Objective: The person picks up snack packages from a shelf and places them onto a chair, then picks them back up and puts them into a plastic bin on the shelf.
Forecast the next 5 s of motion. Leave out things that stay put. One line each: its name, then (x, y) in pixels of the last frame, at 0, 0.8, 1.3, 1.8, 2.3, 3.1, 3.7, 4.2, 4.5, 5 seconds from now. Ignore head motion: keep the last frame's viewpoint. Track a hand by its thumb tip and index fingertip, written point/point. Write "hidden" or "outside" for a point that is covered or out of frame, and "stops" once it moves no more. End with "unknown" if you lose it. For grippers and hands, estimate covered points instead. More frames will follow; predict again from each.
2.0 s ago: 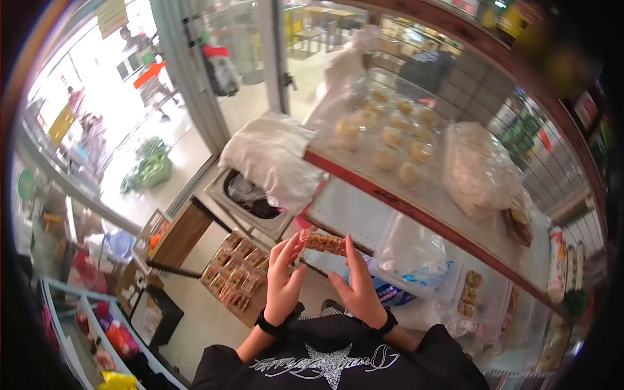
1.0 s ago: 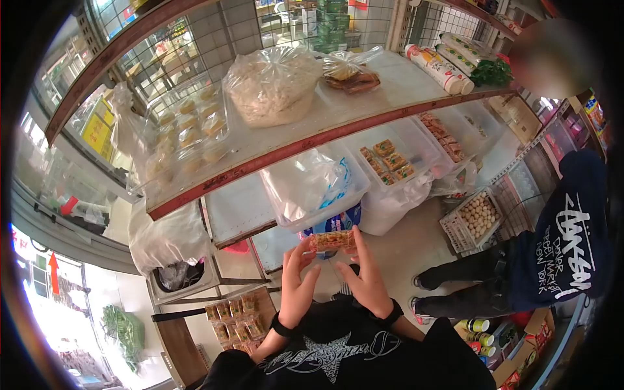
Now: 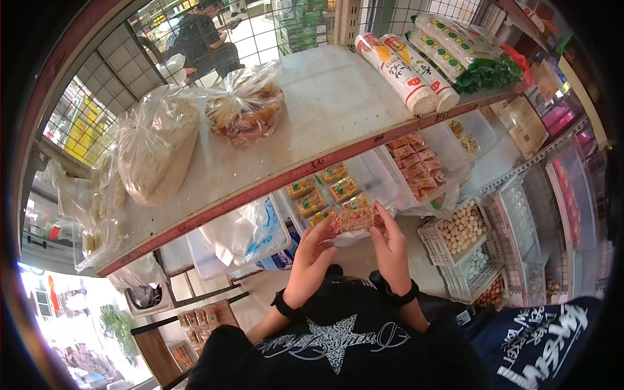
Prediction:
red-wrapped snack bar: (355, 219) (413, 170) (432, 154) (417, 157) (424, 172) hidden hidden hidden hidden hidden
left hand: (332, 251)/(330, 217) (405, 191)/(397, 169) (431, 160)/(425, 155) (407, 158)/(407, 161) (425, 178)/(417, 182) (419, 199)/(415, 197) (424, 186)/(418, 187) (422, 170)/(415, 168) (411, 180)/(405, 175) (414, 188)/(406, 183)
right hand: (372, 230)/(376, 206) (424, 173)/(426, 159) (437, 154)/(436, 149) (419, 150)/(421, 154) (431, 172)/(429, 175) (432, 183)/(426, 187) (427, 178)/(424, 175) (423, 175)/(424, 172) (415, 148)/(412, 147) (415, 140)/(413, 135)

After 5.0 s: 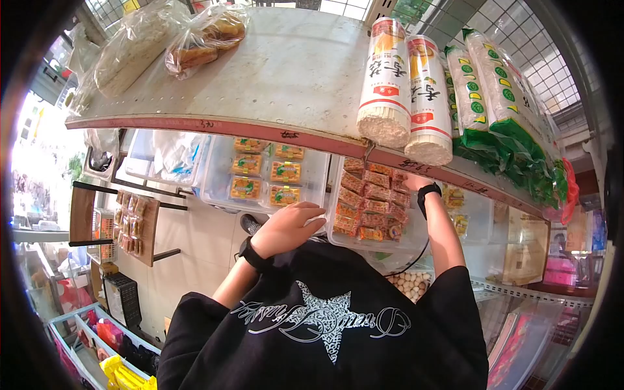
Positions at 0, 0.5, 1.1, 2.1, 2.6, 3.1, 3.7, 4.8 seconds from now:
left hand: (320, 222)/(321, 211) (312, 228)/(313, 217) (307, 229)/(308, 218) (113, 278)/(105, 262) (96, 282)/(92, 276) (89, 249)/(90, 247) (133, 238)/(137, 240) (121, 255)/(123, 255)
right hand: (402, 179)/(405, 173) (401, 171)/(404, 162) (398, 169)/(401, 161) (106, 259)/(105, 252) (87, 256)/(89, 252) (82, 215)/(85, 214) (131, 215)/(134, 212) (118, 241)/(119, 240)

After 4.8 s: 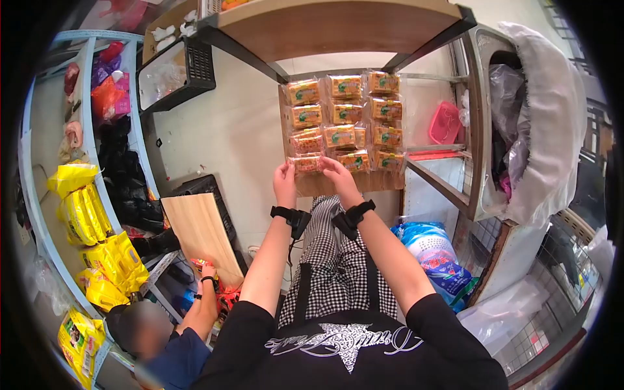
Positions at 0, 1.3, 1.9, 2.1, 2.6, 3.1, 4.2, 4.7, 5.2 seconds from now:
red-wrapped snack bar: (306, 164) outside outside outside outside outside (419, 387) hidden hidden
left hand: (288, 166)/(287, 160) outside outside outside outside outside (418, 389)/(418, 388) outside outside
right hand: (322, 171)/(319, 158) outside outside outside outside outside outside outside outside

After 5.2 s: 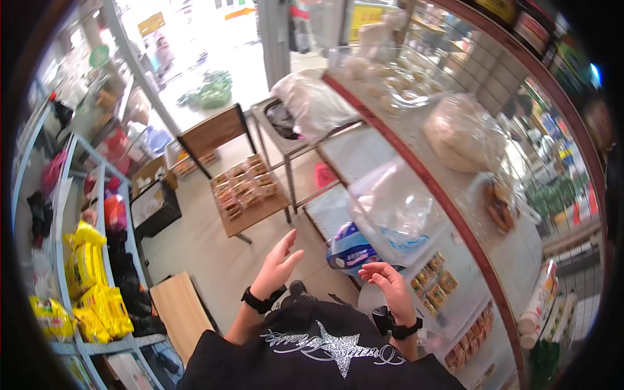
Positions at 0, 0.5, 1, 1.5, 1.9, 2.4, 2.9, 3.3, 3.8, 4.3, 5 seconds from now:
red-wrapped snack bar: (234, 213) (234, 213) (234, 213) (234, 213) (234, 213) (232, 212) (231, 182) (262, 157) (339, 199) (389, 264) (400, 277)
left hand: (299, 253)/(293, 231) (238, 232)/(232, 221) (218, 168)/(208, 165) (223, 195)/(218, 199) (219, 215)/(222, 216) (219, 207)/(221, 207) (213, 174)/(213, 175) (241, 143)/(242, 143) (322, 178)/(321, 176) (386, 246)/(386, 242) (400, 256)/(407, 256)
right hand: (373, 276)/(365, 268) (298, 221)/(289, 218) (265, 140)/(260, 143) (246, 158)/(244, 163) (235, 194)/(238, 196) (227, 199)/(230, 198) (227, 164)/(229, 162) (259, 139)/(265, 132) (341, 200)/(354, 188) (398, 277)/(411, 270) (412, 291)/(420, 286)

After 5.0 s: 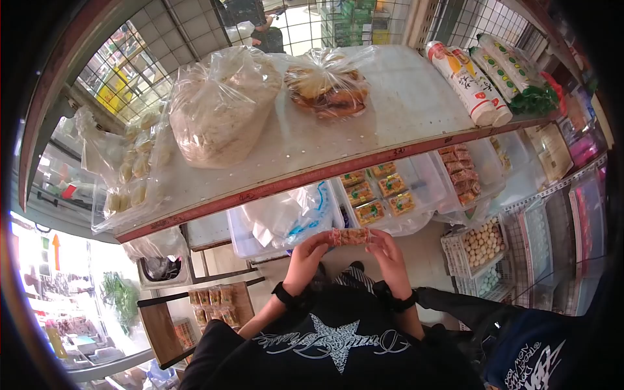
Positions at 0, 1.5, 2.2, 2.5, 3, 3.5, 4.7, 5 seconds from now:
red-wrapped snack bar: (350, 237) (468, 164) hidden hidden hidden hidden hidden hidden
left hand: (325, 247)/(328, 234) (471, 166)/(468, 166) (434, 191)/(430, 182) (366, 238)/(351, 228) (298, 304)/(281, 295) (239, 373)/(228, 366) (227, 351)/(229, 349) (226, 348)/(227, 347)
right hand: (370, 247)/(370, 231) (481, 153)/(477, 157) (465, 173)/(454, 168) (427, 213)/(414, 209) (360, 264)/(348, 262) (259, 342)/(253, 338) (216, 335)/(219, 331) (217, 337)/(219, 332)

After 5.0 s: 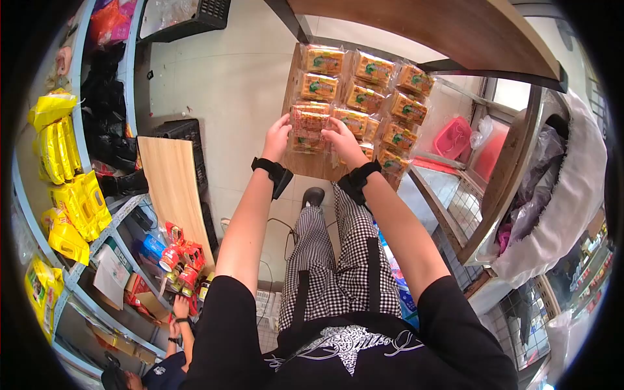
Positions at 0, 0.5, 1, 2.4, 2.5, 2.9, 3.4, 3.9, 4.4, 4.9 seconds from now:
red-wrapped snack bar: (309, 122) (307, 130) (332, 196) outside outside outside (351, 387) (351, 389) hidden hidden
left hand: (289, 125)/(287, 115) (293, 139)/(288, 123) (308, 231)/(301, 204) outside outside outside outside/(351, 389) outside outside outside
right hand: (321, 131)/(328, 119) (316, 139)/(319, 124) (349, 225)/(354, 200) outside outside outside outside/(350, 388) outside/(349, 386) outside outside

